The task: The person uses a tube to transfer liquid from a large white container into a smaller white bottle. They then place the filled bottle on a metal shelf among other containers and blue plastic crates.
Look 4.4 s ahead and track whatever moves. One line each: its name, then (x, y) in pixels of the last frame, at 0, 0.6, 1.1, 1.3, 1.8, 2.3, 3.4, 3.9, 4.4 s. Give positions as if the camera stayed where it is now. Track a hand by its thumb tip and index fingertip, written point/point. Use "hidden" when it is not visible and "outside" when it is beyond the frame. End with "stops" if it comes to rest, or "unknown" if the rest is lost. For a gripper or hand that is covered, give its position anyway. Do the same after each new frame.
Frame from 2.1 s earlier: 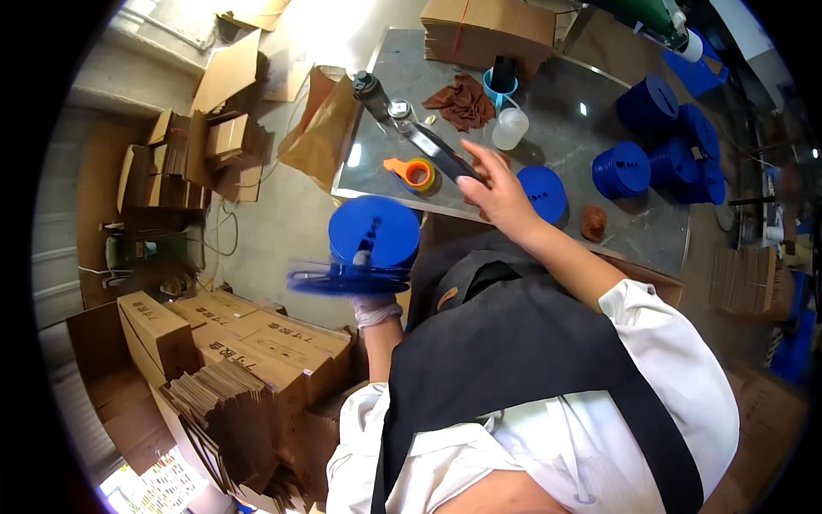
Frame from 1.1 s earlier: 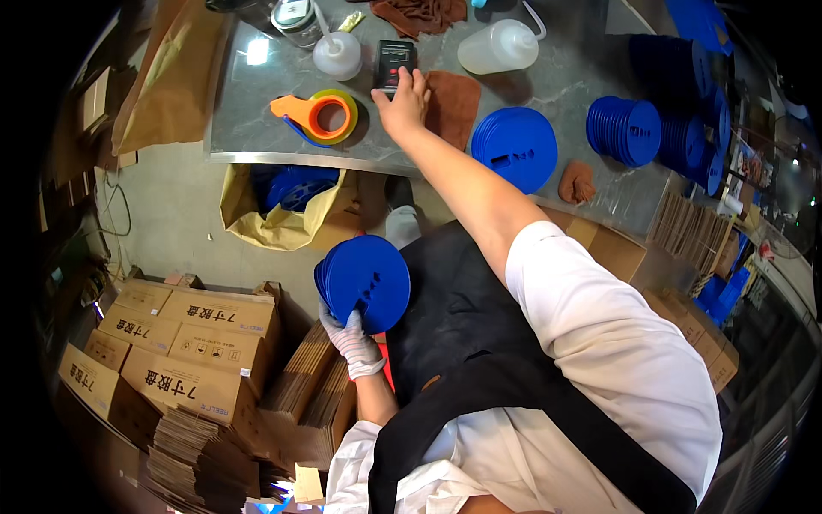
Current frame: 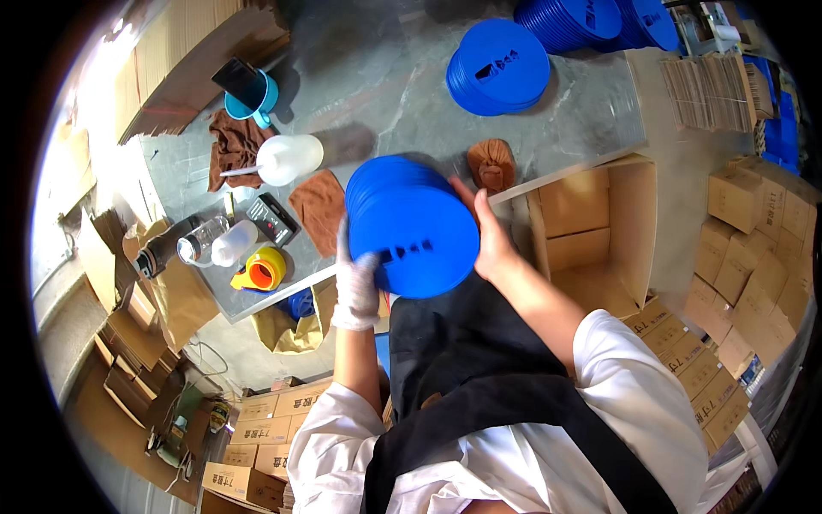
stack of blue plastic discs: (414, 231) (391, 105) (390, 105) (390, 105) (390, 105) (390, 105) (390, 105) hidden hidden
translucent white squeeze bottle: (292, 158) (292, 158) (292, 158) (292, 158) (292, 158) (293, 162) (578, 397) (628, 389) (666, 369)
squeeze bottle cap with spout and tube: (261, 167) (261, 167) (261, 167) (261, 167) (261, 167) (256, 172) (608, 412) (643, 402) (686, 371)
left hand: (380, 248)/(352, 213) (370, 112)/(360, 102) (348, 171)/(328, 157) (359, 241)/(335, 234) (327, 204)/(289, 206) (249, 155)/(275, 165) (607, 401)/(585, 405) (649, 394)/(635, 392) (690, 362)/(683, 366)
right hand: (484, 187)/(449, 179) (428, 72)/(420, 72) (460, 109)/(456, 109) (452, 168)/(450, 162) (426, 182)/(432, 155) (484, 251)/(486, 227) (502, 407)/(499, 403) (558, 432)/(558, 425) (592, 407)/(589, 402)

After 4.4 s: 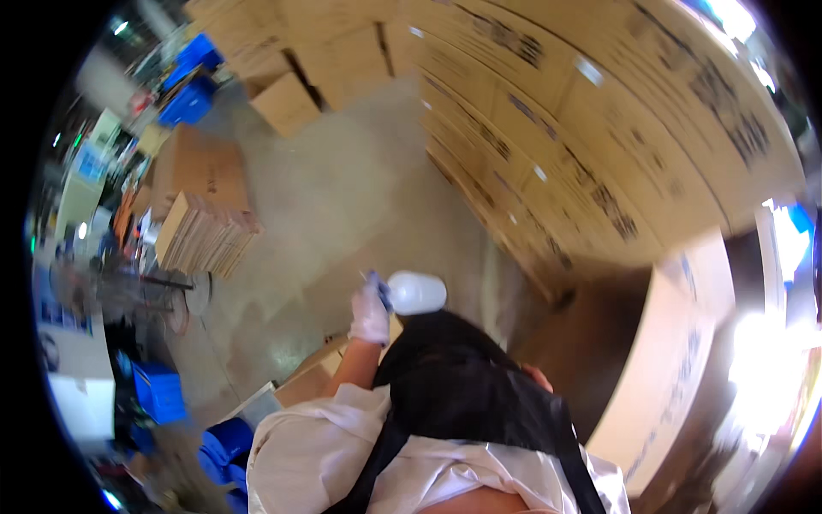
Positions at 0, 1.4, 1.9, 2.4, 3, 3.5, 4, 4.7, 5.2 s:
translucent white squeeze bottle: (416, 293) (228, 147) (205, 115) (196, 93) (183, 94) (164, 114) (145, 129) (126, 150) (122, 155)
squeeze bottle cap with spout and tube: (380, 289) (214, 145) (194, 113) (188, 91) (176, 94) (158, 113) (138, 129) (122, 149) (118, 155)
left hand: (372, 271)/(382, 291) (214, 144)/(224, 145) (194, 116)/(200, 114) (190, 90)/(193, 91) (176, 96)/(180, 94) (158, 117)/(161, 114) (137, 134)/(140, 131) (122, 152)/(124, 150) (118, 157)/(120, 156)
right hand: (517, 379)/(522, 364) (304, 92)/(306, 93) (270, 80)/(273, 82) (221, 78)/(220, 78) (239, 67)/(241, 68) (203, 89)/(205, 90) (186, 110)/(188, 111) (158, 133)/(160, 134) (141, 145)/(142, 145)

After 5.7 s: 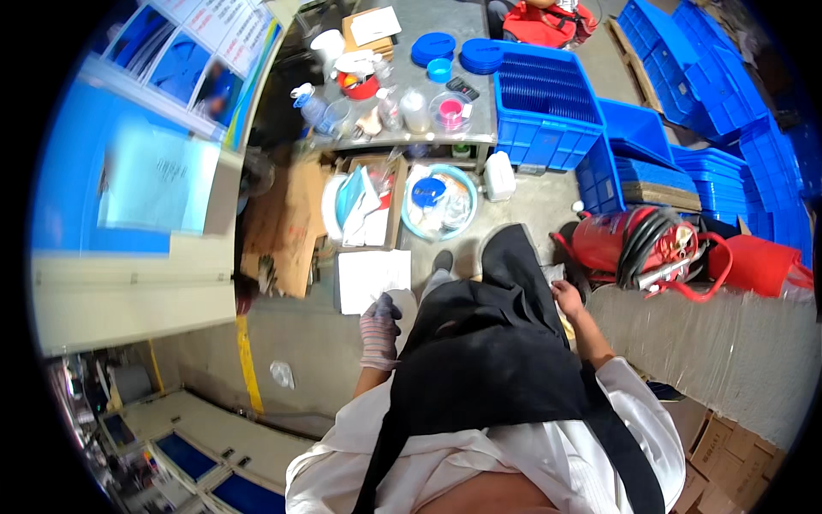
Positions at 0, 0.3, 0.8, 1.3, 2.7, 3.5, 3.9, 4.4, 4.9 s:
translucent white squeeze bottle: (381, 284) (425, 179) (478, 124) (454, 121) (483, 111) (482, 122) stops
left hand: (384, 291)/(395, 310) (418, 174)/(426, 190) (470, 109)/(481, 119) (445, 129)/(441, 120) (485, 119)/(477, 96) (494, 111)/(479, 88) (492, 113)/(471, 91) (489, 110)/(472, 87) (494, 112)/(478, 87)
right hand: (549, 288)/(550, 282) (544, 268)/(545, 253) (547, 340)/(551, 332) (569, 263)/(568, 259) (479, 103)/(487, 97) (476, 96)/(479, 87) (472, 96)/(486, 91) (473, 97)/(479, 85) (479, 97)/(482, 83)

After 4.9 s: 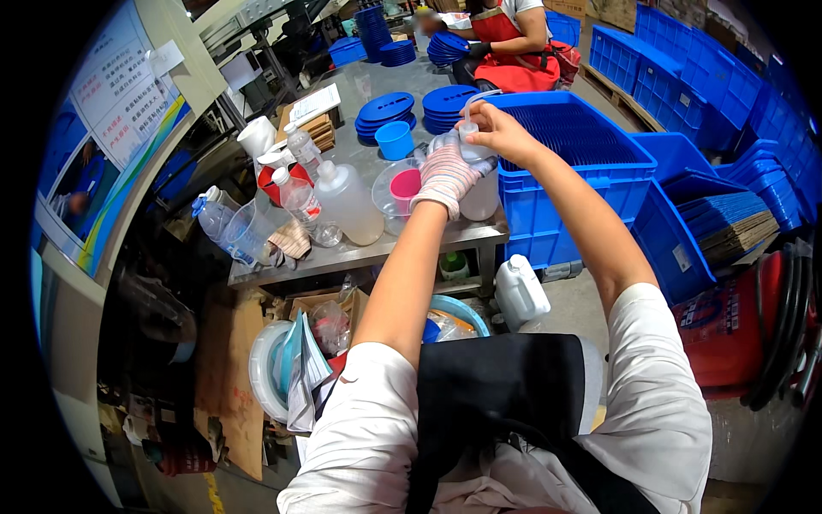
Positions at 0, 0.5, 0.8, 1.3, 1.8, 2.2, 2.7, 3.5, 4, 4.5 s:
squeeze bottle cap with spout and tube: (470, 128) (462, 131) (459, 130) (459, 129) (456, 128) (449, 88) (458, 56) (466, 39) (471, 32) (340, 179)
left hand: (497, 164)/(458, 129) (461, 250)/(437, 204) (447, 341)/(441, 312) (445, 337)/(432, 308) (444, 339)/(433, 309) (447, 335)/(438, 307) (446, 336)/(438, 309) (448, 333)/(441, 311) (452, 333)/(446, 310) (453, 337)/(448, 315)
right hand: (461, 139)/(463, 115) (459, 137)/(466, 109) (463, 133)/(474, 106) (464, 131)/(476, 101) (461, 131)/(476, 105) (471, 81)/(476, 62) (481, 52)/(488, 40) (486, 40)/(494, 26) (497, 31)/(504, 17) (390, 176)/(374, 156)

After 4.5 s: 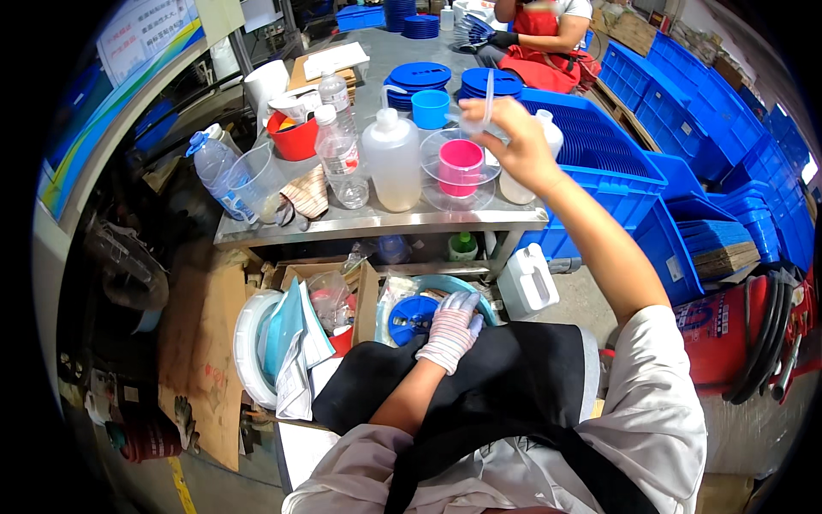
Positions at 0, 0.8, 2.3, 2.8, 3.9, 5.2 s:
squeeze bottle cap with spout and tube: (477, 123) (469, 172) hidden (426, 332) stops
clear plastic measuring jug: (259, 182) (259, 182) (244, 224) (286, 252) (348, 267) (337, 267)
small clear cup: (271, 207) (271, 207) hidden (298, 266) hidden hidden
left hand: (480, 318)/(477, 295) (487, 318)/(484, 292) (263, 252)/(254, 257) (307, 296)/(296, 298) (361, 311)/(351, 308) (361, 304)/(353, 305)
right hand: (477, 139)/(471, 113) (488, 187)/(471, 171) (454, 268)/(437, 254) (447, 309)/(440, 299) (357, 271)/(357, 263) (349, 263)/(353, 261)

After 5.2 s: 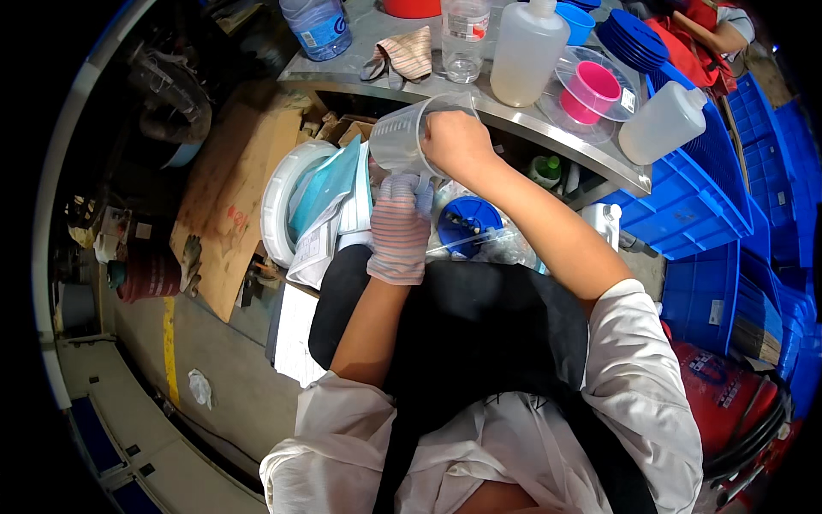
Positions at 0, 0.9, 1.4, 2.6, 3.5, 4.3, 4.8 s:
clear plastic measuring jug: (416, 136) (389, 122) (386, 110) (339, 40) stops
white plastic jerrycan: (604, 226) (604, 226) (604, 226) (600, 239) (595, 253) (583, 254) (583, 254)
left hand: (428, 186)/(418, 184) (391, 175)/(376, 178) (392, 160)/(381, 161) (392, 106)/(359, 87) (537, 319)/(545, 305) (538, 321)/(545, 310) (541, 326)/(552, 318)
right hand: (430, 137)/(434, 137) (622, 167)/(622, 170) (637, 159)/(636, 169) (605, 255)/(615, 253) (613, 236)/(622, 240) (608, 226)/(625, 223) (610, 228)/(623, 225)

